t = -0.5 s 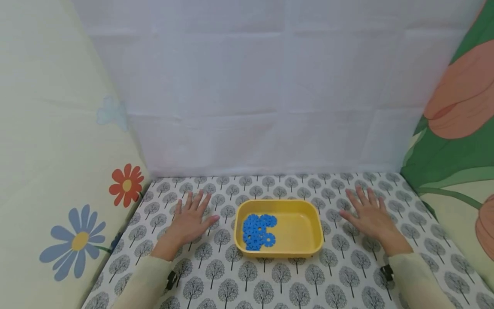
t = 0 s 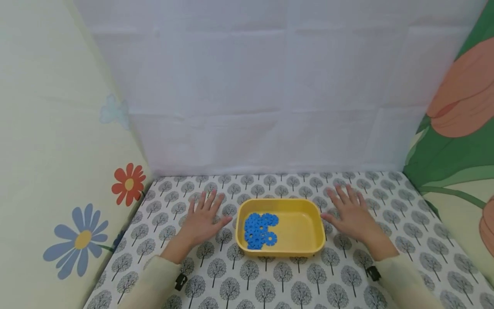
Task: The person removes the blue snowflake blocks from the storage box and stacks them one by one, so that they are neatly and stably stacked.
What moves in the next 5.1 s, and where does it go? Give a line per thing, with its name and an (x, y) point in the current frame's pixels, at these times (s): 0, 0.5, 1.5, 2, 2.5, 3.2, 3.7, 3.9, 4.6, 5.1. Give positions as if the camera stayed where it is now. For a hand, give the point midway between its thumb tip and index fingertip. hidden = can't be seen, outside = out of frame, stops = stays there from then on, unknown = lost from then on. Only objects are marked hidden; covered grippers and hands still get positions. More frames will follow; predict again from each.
blue snowflake block: (271, 239) (271, 239) (271, 239) (271, 239) (271, 239) (271, 239) (271, 238) (272, 238) (271, 236) (287, 217)
left hand: (212, 203) (221, 209) (226, 213) stops
right hand: (308, 200) (284, 203) (258, 218) (253, 233) (254, 239) (254, 240) (254, 238) (255, 238) (254, 235) (271, 218)

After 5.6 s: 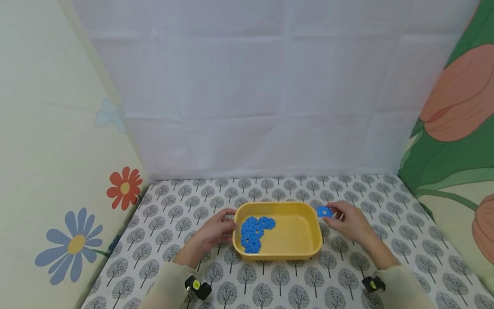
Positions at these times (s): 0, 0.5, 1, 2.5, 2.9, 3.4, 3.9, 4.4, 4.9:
blue snowflake block: (324, 212) (339, 221) (338, 227) stops
right hand: (307, 213) (321, 222) (320, 227) (253, 222) (243, 228) (235, 234) (230, 239) stops

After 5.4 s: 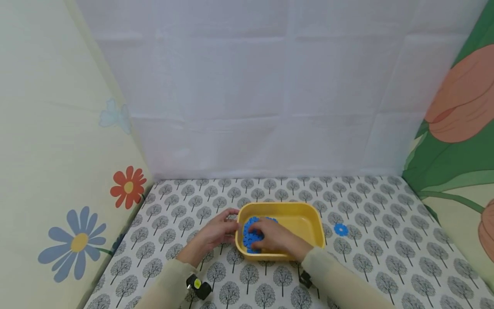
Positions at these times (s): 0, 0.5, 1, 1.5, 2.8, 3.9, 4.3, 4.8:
blue snowflake block: (255, 240) (255, 241) (253, 235) (268, 226) (338, 218) (343, 227) stops
right hand: (233, 239) (236, 242) (235, 234) (250, 226) (318, 217) (323, 227) stops

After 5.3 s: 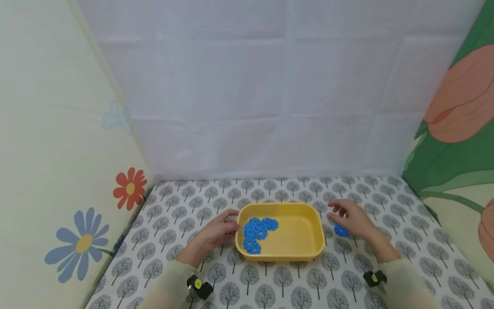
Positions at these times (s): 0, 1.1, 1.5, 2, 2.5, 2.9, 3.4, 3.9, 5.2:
right hand: (310, 209) (258, 217) (244, 226) (243, 231) (243, 232) (243, 232) (243, 233) (242, 233) (246, 232)

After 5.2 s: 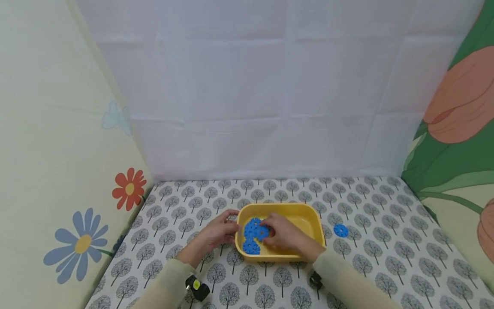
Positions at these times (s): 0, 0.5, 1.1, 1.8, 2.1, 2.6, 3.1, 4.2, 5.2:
blue snowflake block: (262, 233) (273, 228) (296, 222) (327, 218) (336, 219) (341, 224) (342, 227) stops
right hand: (245, 232) (255, 227) (278, 222) (308, 217) (317, 217) (322, 223) (323, 226) (319, 219) (263, 217)

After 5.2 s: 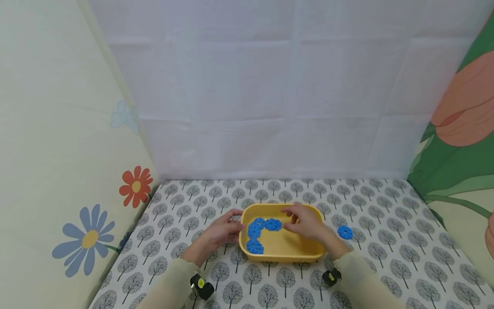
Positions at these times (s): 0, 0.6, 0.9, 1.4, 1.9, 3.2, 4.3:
blue snowflake block: (276, 225) (276, 225) (275, 225) (275, 226) (276, 225) (284, 222) (334, 218)
right hand: (266, 217) (255, 222) (254, 223) (254, 224) (254, 225) (269, 222) (318, 218)

